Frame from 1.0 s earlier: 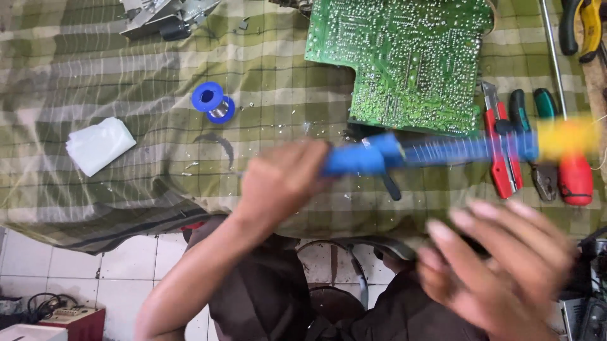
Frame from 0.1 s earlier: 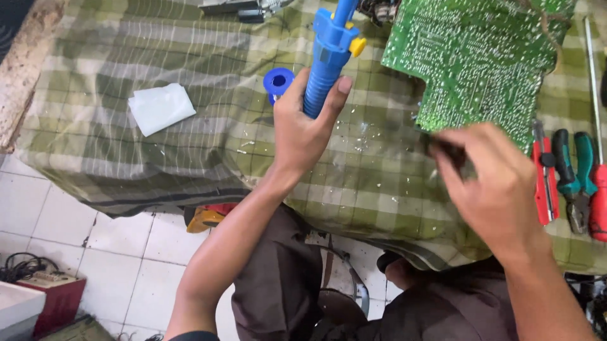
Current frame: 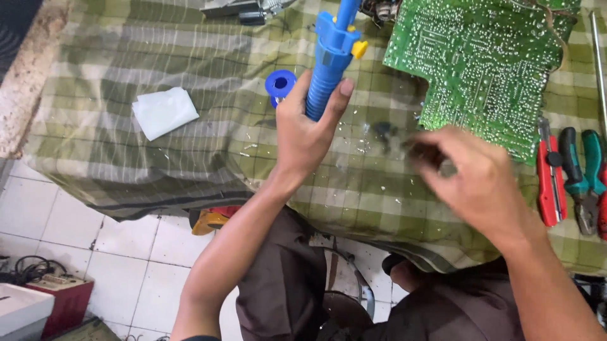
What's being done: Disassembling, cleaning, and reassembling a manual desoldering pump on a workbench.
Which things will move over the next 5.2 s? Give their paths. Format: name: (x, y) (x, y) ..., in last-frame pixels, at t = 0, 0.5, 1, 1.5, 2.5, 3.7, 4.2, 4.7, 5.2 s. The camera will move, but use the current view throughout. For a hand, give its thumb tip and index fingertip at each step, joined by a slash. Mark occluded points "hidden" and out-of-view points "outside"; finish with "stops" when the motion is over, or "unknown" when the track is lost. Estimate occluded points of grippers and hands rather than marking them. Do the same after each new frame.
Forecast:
blue and yellow desoldering pump: (337, 38) (338, 37) (343, 38) (356, 47) (294, 29) (319, 40) (318, 40) (313, 34) (460, 192)
small black brush: (410, 144) (406, 129) (434, 165) (447, 199) (369, 145) (449, 204) (383, 184) (382, 159) (344, 143)
left hand: (347, 87)/(337, 99) (345, 91)/(339, 93) (346, 97)/(340, 93) (362, 98)/(346, 107) (318, 72)/(315, 93) (337, 75)/(328, 91) (336, 78)/(323, 102) (325, 79)/(324, 93) (415, 191)/(390, 168)
right hand: (420, 151)/(421, 136) (414, 144)/(415, 138) (436, 187)/(438, 183) (455, 221)/(464, 220) (382, 154)/(373, 150) (459, 223)/(463, 219) (392, 213)/(395, 217) (399, 169)/(403, 174) outside

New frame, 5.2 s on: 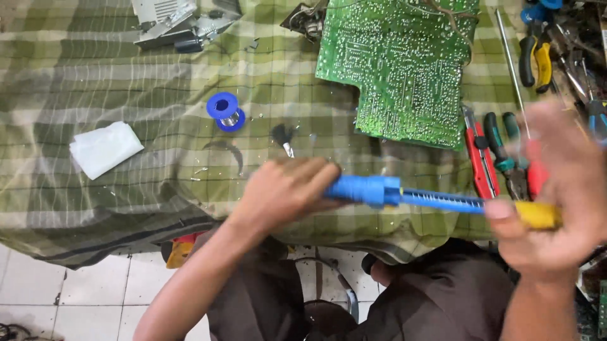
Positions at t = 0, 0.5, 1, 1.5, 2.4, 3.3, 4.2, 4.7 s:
blue and yellow desoldering pump: (379, 190) (382, 298) (400, 318) (419, 278) (354, 171) (352, 204) (353, 212) (351, 210)
left hand: (348, 195)/(323, 177) (362, 268)/(345, 273) (380, 297)/(369, 304) (381, 245)/(397, 251) (359, 193)/(316, 181) (359, 225)/(315, 209) (359, 234)/(322, 218) (357, 232)/(319, 215)
right hand: (503, 209)/(518, 163) (435, 321)/(408, 290) outside/(415, 329) (466, 298)/(459, 285) (439, 158)/(435, 150) (417, 210)/(427, 208) (410, 215)/(408, 208) (407, 210)/(405, 203)

